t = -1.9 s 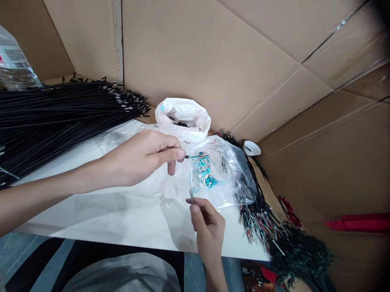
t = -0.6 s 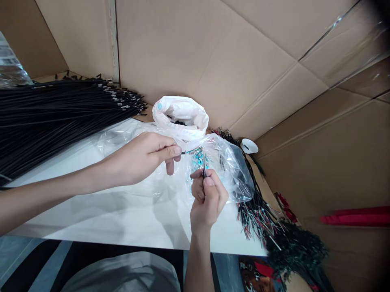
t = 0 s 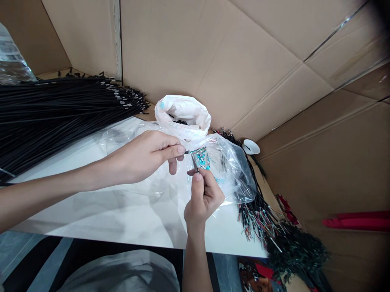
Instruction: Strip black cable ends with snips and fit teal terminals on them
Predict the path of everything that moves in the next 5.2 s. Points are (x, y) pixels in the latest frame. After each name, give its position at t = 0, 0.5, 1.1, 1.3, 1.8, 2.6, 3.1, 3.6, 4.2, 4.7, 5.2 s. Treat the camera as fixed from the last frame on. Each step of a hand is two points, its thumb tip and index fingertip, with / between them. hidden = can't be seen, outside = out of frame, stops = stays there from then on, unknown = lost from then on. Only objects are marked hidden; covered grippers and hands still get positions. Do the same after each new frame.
black metal thread snips: (196, 166) (196, 167) (197, 169) (197, 169) (197, 169) (170, 205) (172, 206) (175, 208) stops
thin black cable: (186, 152) (186, 152) (186, 153) (186, 152) (185, 151) (186, 153) (186, 154) (188, 163) (187, 180) (187, 178) (186, 162)
left hand: (186, 150)/(175, 170) (185, 149)/(176, 169) (186, 149)/(177, 170) (185, 148)/(176, 169) (184, 147)/(177, 167) (184, 150)/(174, 171) (185, 151)/(175, 172) (188, 159)/(176, 181) (188, 175)/(173, 194) (197, 179)/(172, 197) (185, 166)/(173, 177)
right hand: (197, 174)/(187, 177) (197, 172)/(187, 174) (196, 175)/(188, 175) (196, 174)/(189, 174) (196, 173)/(190, 175) (168, 209)/(170, 200) (174, 211)/(173, 198) (203, 176)/(203, 173) (199, 170)/(196, 180) (192, 166)/(192, 168) (206, 155)/(203, 155)

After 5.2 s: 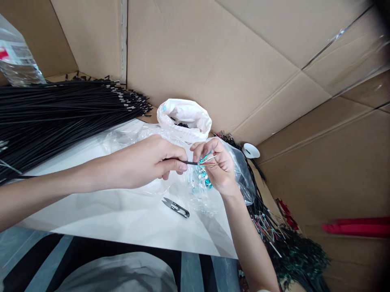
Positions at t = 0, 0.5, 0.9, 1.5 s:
thin black cable: (188, 163) (186, 171) (185, 169) (183, 171)
left hand: (186, 167)/(175, 177) (183, 174)/(174, 190) (183, 172)/(174, 188) (177, 175)/(165, 186)
right hand: (206, 157)/(203, 157) (209, 143)/(206, 147) (219, 152)/(217, 154) (188, 181)/(189, 166)

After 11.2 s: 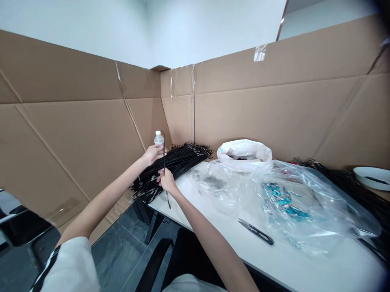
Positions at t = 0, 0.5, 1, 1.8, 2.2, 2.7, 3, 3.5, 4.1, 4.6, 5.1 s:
thin black cable: (164, 158) (154, 159) (156, 164) (156, 164) (156, 164) (155, 164) (173, 154) (177, 151) (179, 160) (183, 162) (174, 166)
left hand: (164, 149)/(164, 147) (136, 178)/(138, 179) (127, 191)/(130, 185) (120, 196)/(120, 200) (108, 205)/(106, 209) (103, 196)/(104, 199) (159, 153)/(159, 153) (174, 127)/(171, 125) (182, 160)/(179, 152) (187, 200)/(188, 200) (183, 190)/(180, 190)
right hand: (156, 173)/(158, 171) (149, 170)/(153, 167) (152, 173)/(156, 169) (154, 173)/(158, 170) (153, 174)/(157, 170) (152, 173)/(155, 170) (163, 160)/(166, 160) (171, 156)/(172, 157) (172, 159)/(172, 160) (179, 171)/(173, 172) (182, 188)/(179, 187)

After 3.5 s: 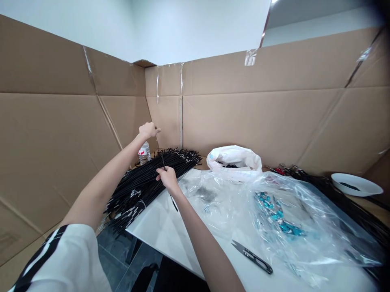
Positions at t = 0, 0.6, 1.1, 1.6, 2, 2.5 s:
thin black cable: (163, 160) (164, 173) (170, 177) (157, 185) (163, 181) (136, 148)
left hand: (160, 131)/(157, 129) (167, 175)/(164, 164) (174, 230)/(176, 226) (168, 217)/(165, 214) (170, 206)/(167, 202) (153, 162)/(152, 161)
right hand: (156, 167)/(158, 167) (157, 171)/(157, 172) (164, 190)/(156, 191) (167, 213)/(164, 211) (172, 227)/(170, 242) (209, 233)/(207, 257)

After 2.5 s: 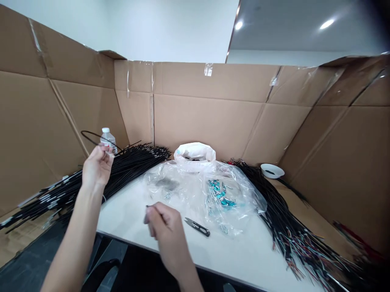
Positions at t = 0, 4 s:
thin black cable: (91, 138) (146, 107)
left hand: (112, 153)/(110, 150) (127, 116)/(129, 122)
right hand: (151, 202)/(149, 222) (183, 148)/(184, 144)

